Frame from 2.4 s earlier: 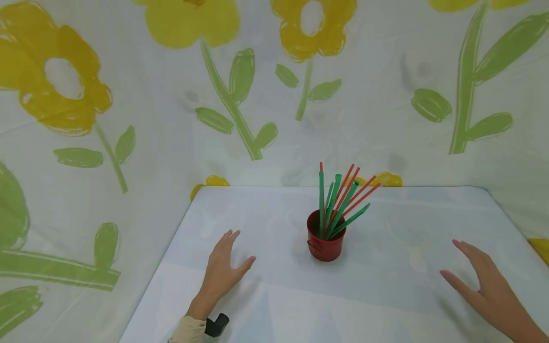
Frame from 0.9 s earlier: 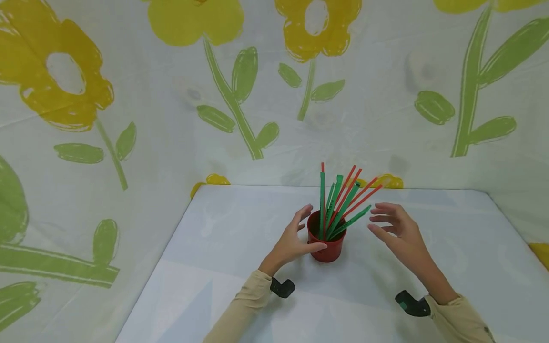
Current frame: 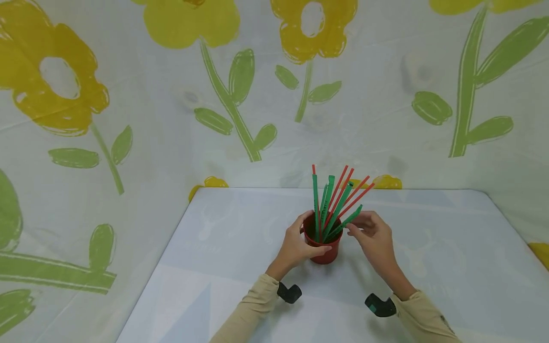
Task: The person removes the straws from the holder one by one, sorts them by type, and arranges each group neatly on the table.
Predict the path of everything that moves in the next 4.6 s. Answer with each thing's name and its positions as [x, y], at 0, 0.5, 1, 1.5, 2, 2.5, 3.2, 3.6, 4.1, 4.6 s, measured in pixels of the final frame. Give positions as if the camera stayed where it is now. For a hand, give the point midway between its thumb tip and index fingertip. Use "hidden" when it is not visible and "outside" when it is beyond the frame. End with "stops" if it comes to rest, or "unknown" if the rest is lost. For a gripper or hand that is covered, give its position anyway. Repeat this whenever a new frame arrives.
green wrapped straw: [343, 225] [344, 225] [351, 218] [365, 204] [373, 193] [380, 197] [381, 203] [382, 208] [377, 221] [369, 231]
right hand: [348, 222] [348, 221] [358, 211] [378, 188] [387, 175] [392, 169] [392, 170] [395, 174] [384, 188] [373, 198]

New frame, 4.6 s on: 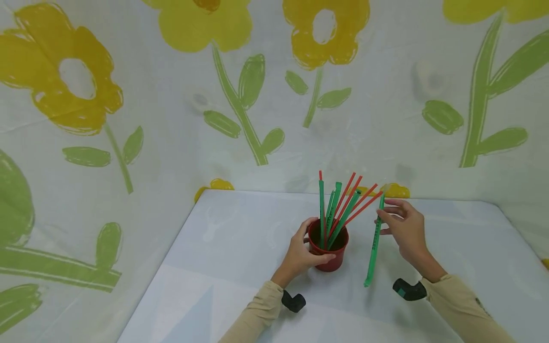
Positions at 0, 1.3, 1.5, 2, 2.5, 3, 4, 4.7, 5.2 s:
green wrapped straw: [376, 239] [363, 253] [360, 254] [354, 258] stops
right hand: [381, 205] [365, 217] [360, 219] [352, 226] [352, 233] [354, 232] [362, 225] [361, 222] [361, 210]

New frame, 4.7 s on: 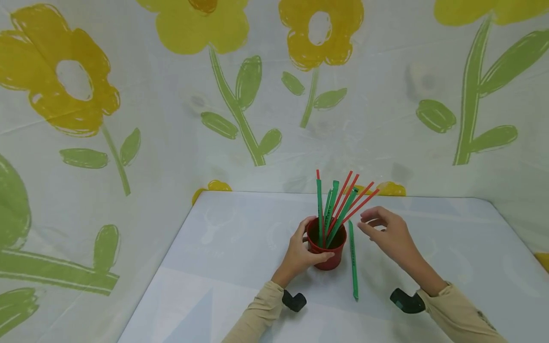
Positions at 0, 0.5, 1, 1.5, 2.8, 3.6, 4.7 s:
green wrapped straw: [341, 218] [341, 218] [341, 218] [341, 218] [337, 219] [334, 216] [350, 201]
right hand: [358, 220] [358, 208] [355, 201] [352, 196] [338, 210] [332, 215] [353, 192]

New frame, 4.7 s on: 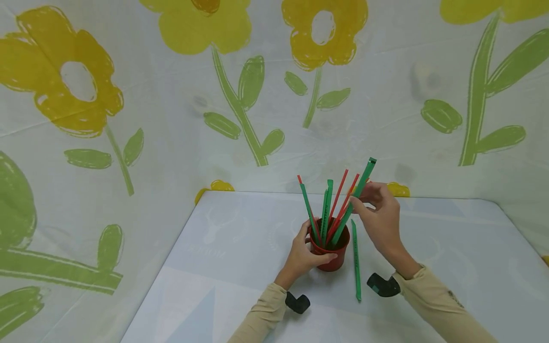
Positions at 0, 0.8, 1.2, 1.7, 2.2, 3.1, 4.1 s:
green wrapped straw: [353, 202] [369, 198] [376, 198] [384, 199] [383, 212] [382, 226] [380, 238]
right hand: [356, 193] [371, 188] [378, 189] [386, 192] [384, 199] [383, 208] [379, 218]

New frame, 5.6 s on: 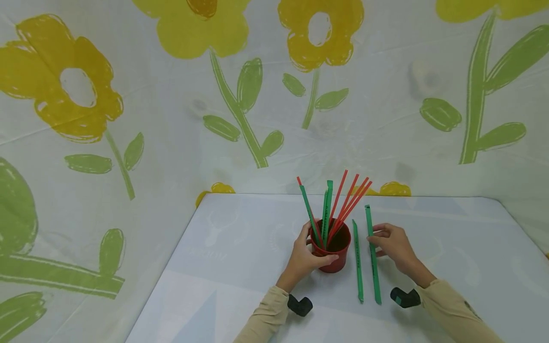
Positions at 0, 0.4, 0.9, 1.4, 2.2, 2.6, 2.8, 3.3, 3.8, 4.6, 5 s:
right hand: [370, 234] [367, 238] [367, 242] [368, 245] [370, 240] [367, 235] [366, 231] [362, 221] [355, 213] [337, 200] [330, 195]

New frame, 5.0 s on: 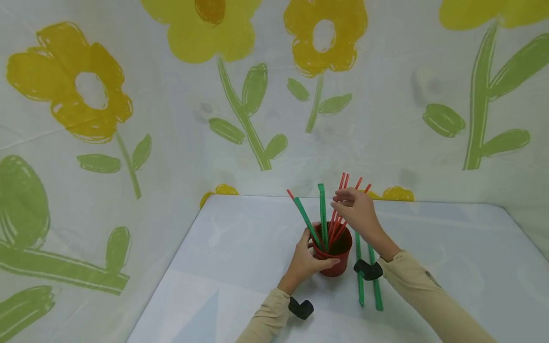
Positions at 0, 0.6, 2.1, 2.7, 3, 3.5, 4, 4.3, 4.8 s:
green wrapped straw: [324, 221] [324, 221] [327, 221] [333, 215] [334, 212] [338, 209] [346, 204] [355, 200] [368, 199]
right hand: [332, 198] [324, 205] [328, 204] [337, 196] [340, 193] [347, 186] [361, 179] [370, 177] [384, 177]

